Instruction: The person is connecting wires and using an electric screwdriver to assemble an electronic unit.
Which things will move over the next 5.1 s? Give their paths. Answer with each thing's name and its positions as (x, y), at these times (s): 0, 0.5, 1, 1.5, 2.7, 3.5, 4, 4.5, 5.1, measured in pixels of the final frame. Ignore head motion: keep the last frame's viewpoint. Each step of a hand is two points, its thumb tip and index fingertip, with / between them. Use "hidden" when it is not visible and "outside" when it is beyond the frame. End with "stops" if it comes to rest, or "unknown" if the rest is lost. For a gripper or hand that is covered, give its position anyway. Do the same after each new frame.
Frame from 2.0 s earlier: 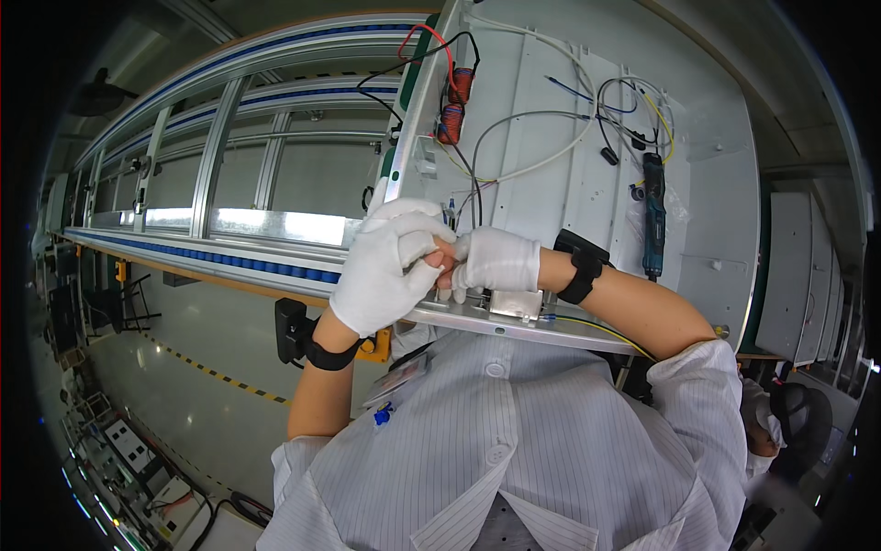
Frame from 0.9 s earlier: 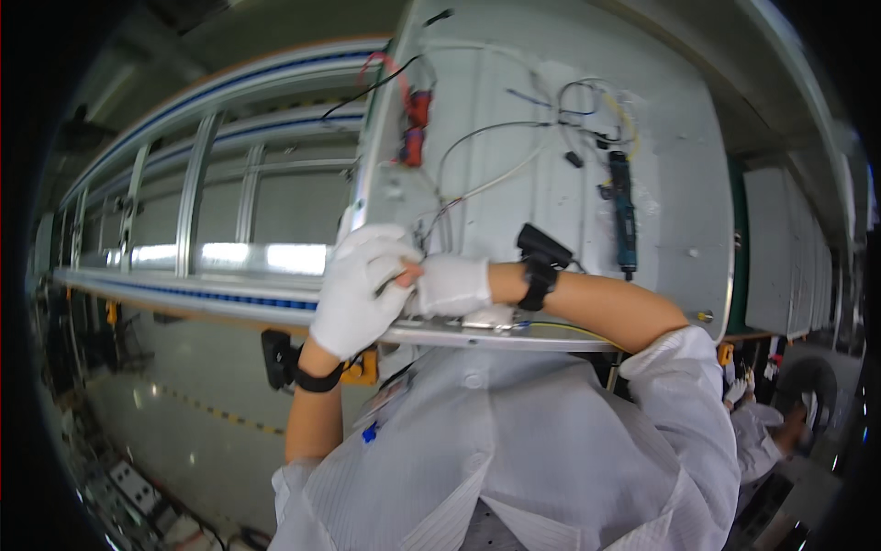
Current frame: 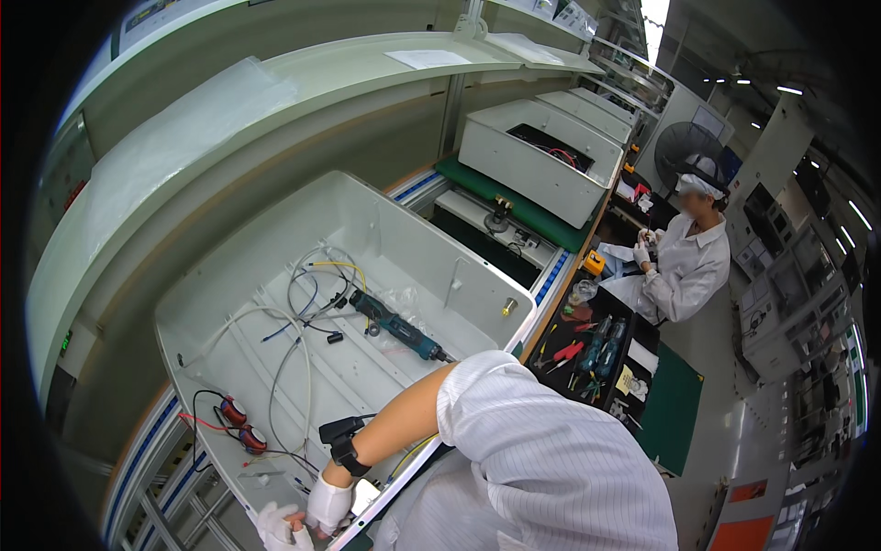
teal electric screwdriver: (399, 326) (399, 326) (399, 326) (396, 327) (252, 448) (246, 460) stops
left hand: (298, 525)/(298, 523) (297, 524)/(298, 523) (303, 521)/(302, 517) (301, 520)/(291, 503) (278, 518)/(257, 504) stops
right hand: (324, 539)/(340, 533) (328, 536)/(331, 531) (336, 534)/(331, 532) (387, 334)/(377, 298) (241, 427)/(248, 434) (237, 451)/(247, 450) stops

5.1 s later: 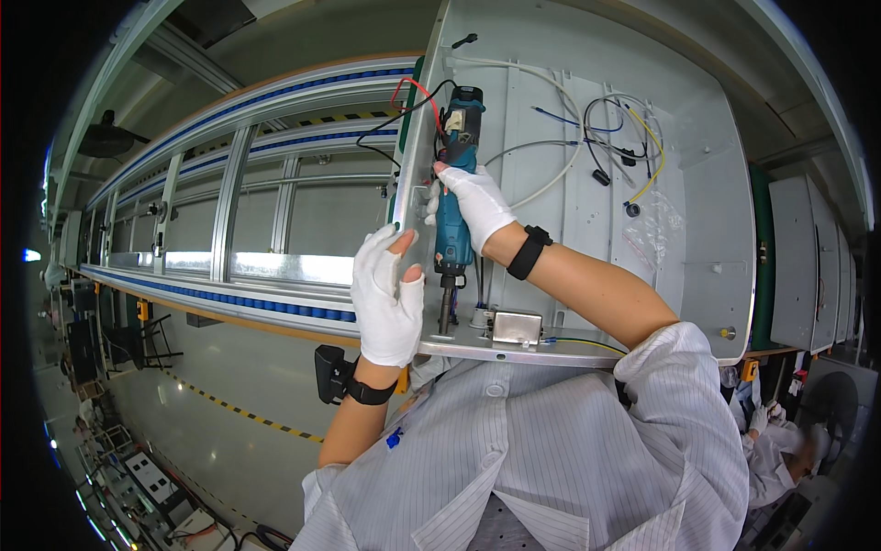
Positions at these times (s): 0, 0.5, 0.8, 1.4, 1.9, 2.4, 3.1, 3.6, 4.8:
teal electric screwdriver: (456, 186) (515, 142) (645, 172) (651, 224) stops
left hand: (418, 265)/(411, 234) (421, 264)/(414, 233) (416, 266)/(406, 238) (410, 264)/(404, 235) (412, 265)/(405, 236) (435, 266)/(427, 246) (447, 301)/(439, 299) (447, 305)/(437, 304) (447, 321)/(434, 321)
right hand: (436, 167)/(444, 174) (514, 99)/(507, 124) (628, 163)/(643, 164) (587, 224)/(589, 218) (575, 209)/(577, 207) (526, 231)/(524, 229) (450, 313)/(449, 306) (465, 331)/(451, 326) (461, 337)/(450, 332)

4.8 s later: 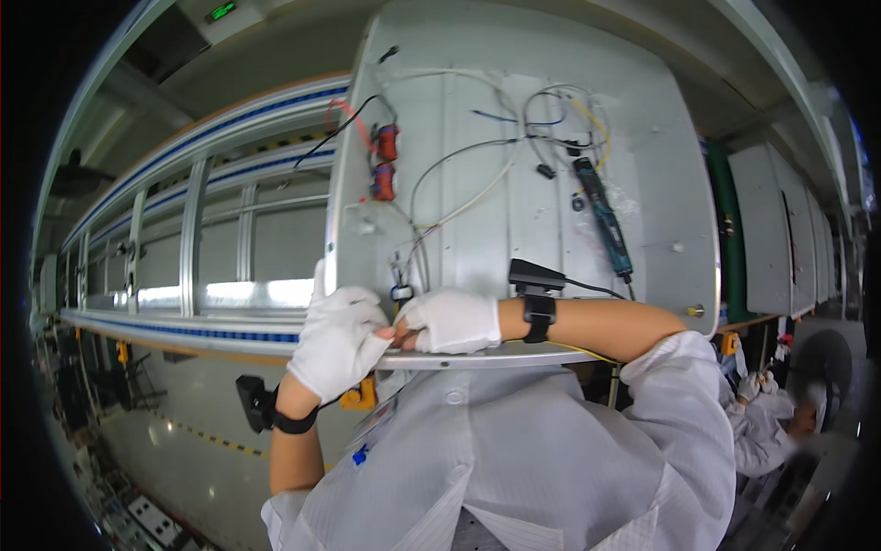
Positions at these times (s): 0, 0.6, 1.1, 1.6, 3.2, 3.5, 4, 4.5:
short blue and yellow wire bundle with ferrite ring: (402, 292) (402, 292) (398, 297) (395, 302) (429, 300) (434, 305) (437, 301) (428, 301)
left hand: (390, 332)/(380, 333) (357, 289)/(360, 274) (389, 286)/(382, 280) (404, 262)/(388, 261) (411, 343)/(414, 341) (414, 347)/(418, 346) (426, 335)/(424, 323) (424, 293)/(418, 298)
right hand: (410, 347)/(401, 343) (491, 195)/(487, 184) (416, 288)/(405, 283) (528, 291)/(509, 271) (549, 289)/(532, 270) (544, 292)/(529, 272) (534, 287)/(521, 267) (532, 288)/(519, 271)

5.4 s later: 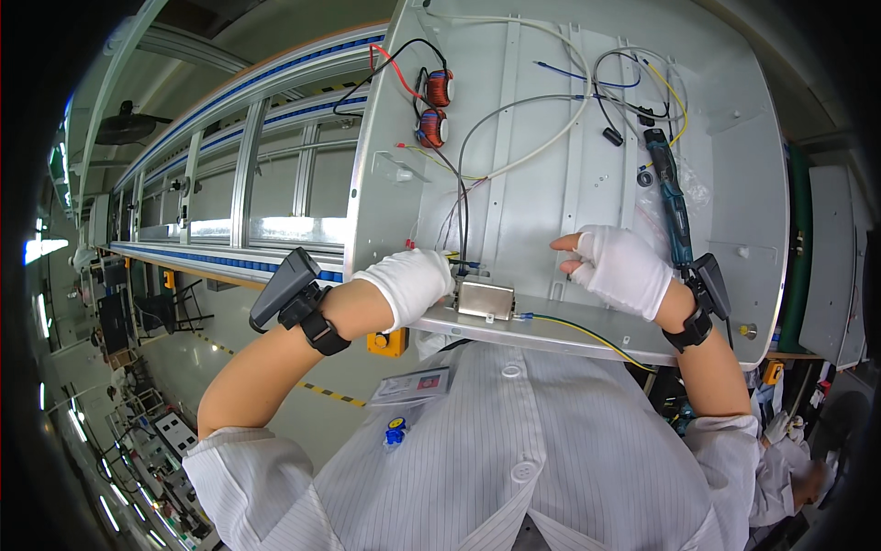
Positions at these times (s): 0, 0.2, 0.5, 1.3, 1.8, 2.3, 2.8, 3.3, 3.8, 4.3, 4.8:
yellow-green ground wire with blue terminals: (681, 101) (681, 101) (681, 101) (681, 101) (681, 101) (681, 101) (681, 101) (664, 92) (671, 73) (579, 246) (540, 276)
short blue and yellow wire bundle with ferrite ring: (456, 263) (454, 266) (455, 264) (452, 267) (458, 268) (470, 268) (442, 277) stops
left hand: (415, 295)/(423, 292) (423, 301)/(423, 295) (438, 303)/(443, 297) (426, 299)/(432, 293) (440, 298)/(444, 290) (450, 268)/(463, 270) (410, 242)/(409, 241) (416, 293)/(414, 289) (392, 217)/(400, 173) (421, 268)/(439, 254) (418, 277)/(416, 269)
right hand: (569, 266)/(561, 246) (568, 263)/(562, 249) (563, 266)/(553, 246) (565, 271)/(561, 255) (552, 280)/(546, 261) (566, 263)/(562, 246) (591, 244)/(584, 227) (669, 120)/(671, 122) (686, 82)/(674, 77) (601, 242)/(591, 228) (526, 287)/(519, 269)

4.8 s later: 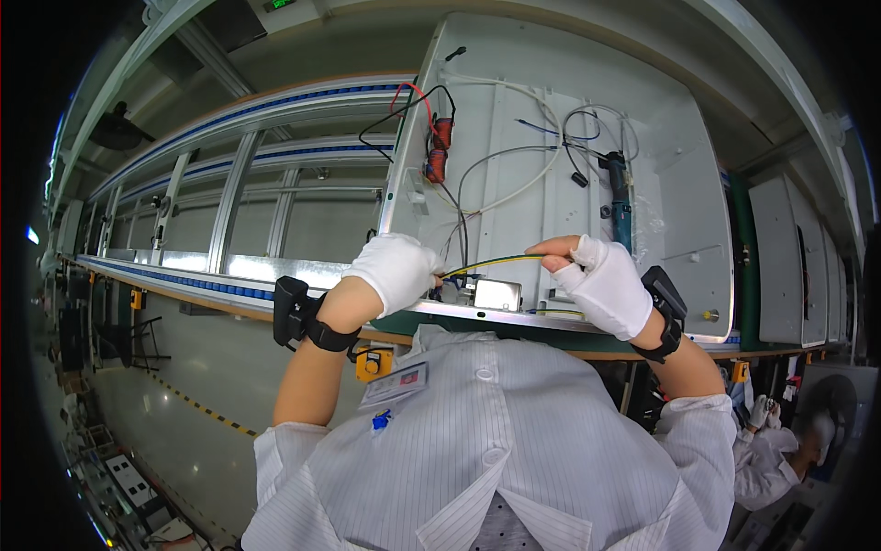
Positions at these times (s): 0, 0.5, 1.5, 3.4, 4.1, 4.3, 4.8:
yellow-green ground wire with blue terminals: (553, 255) (566, 259) (540, 263) (489, 239) (482, 251) (484, 261) (490, 244)
left hand: (431, 284)/(426, 279) (428, 281)/(427, 278) (448, 339)/(449, 305) (429, 298)/(416, 301) (424, 304)/(415, 304) (429, 319)/(411, 320) (443, 328)/(417, 316)
right hand: (545, 263)/(534, 255) (539, 258)/(530, 250) (489, 279)/(468, 277) (436, 308)/(435, 305) (435, 317)/(419, 321) (434, 320)/(423, 313) (439, 231)/(435, 228)

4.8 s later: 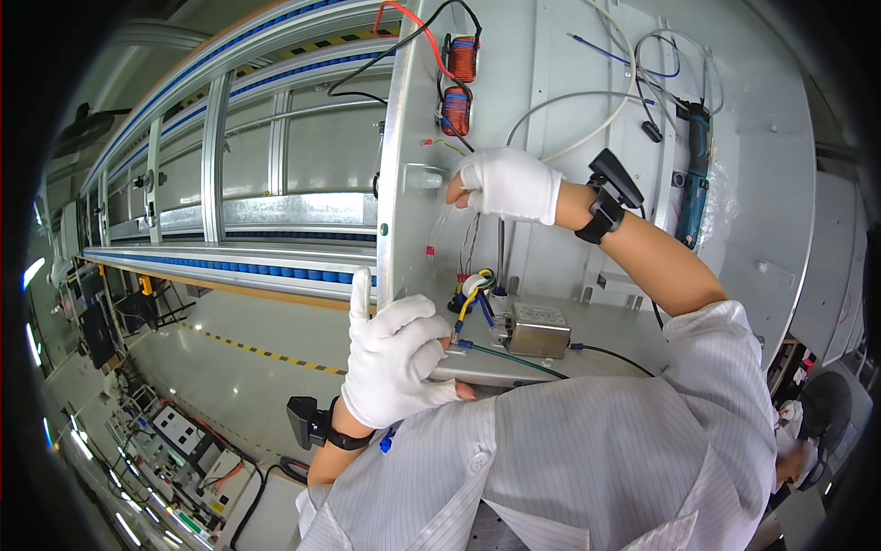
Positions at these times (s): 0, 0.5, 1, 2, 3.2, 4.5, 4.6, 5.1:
yellow-green ground wire with blue terminals: (537, 366) (539, 367) (533, 364) (542, 367) (537, 368) (573, 377) (585, 377) (583, 364)
white cable with red ring terminal: (632, 66) (632, 66) (624, 53) (624, 54) (614, 63) (635, 82) (641, 84) (646, 103)
left hand: (470, 377)/(438, 356) (443, 348)/(434, 356) (440, 345)/(442, 344) (440, 346)/(437, 346) (432, 341)/(432, 334) (436, 333)/(430, 329) (432, 330)/(428, 328) (425, 323)/(430, 320)
right hand: (462, 206)/(456, 199) (467, 248)/(467, 242) (467, 214)/(456, 217) (458, 209)/(443, 193) (460, 323)/(453, 314) (478, 338)/(468, 323) (474, 334)/(465, 320) (488, 318)/(475, 305)

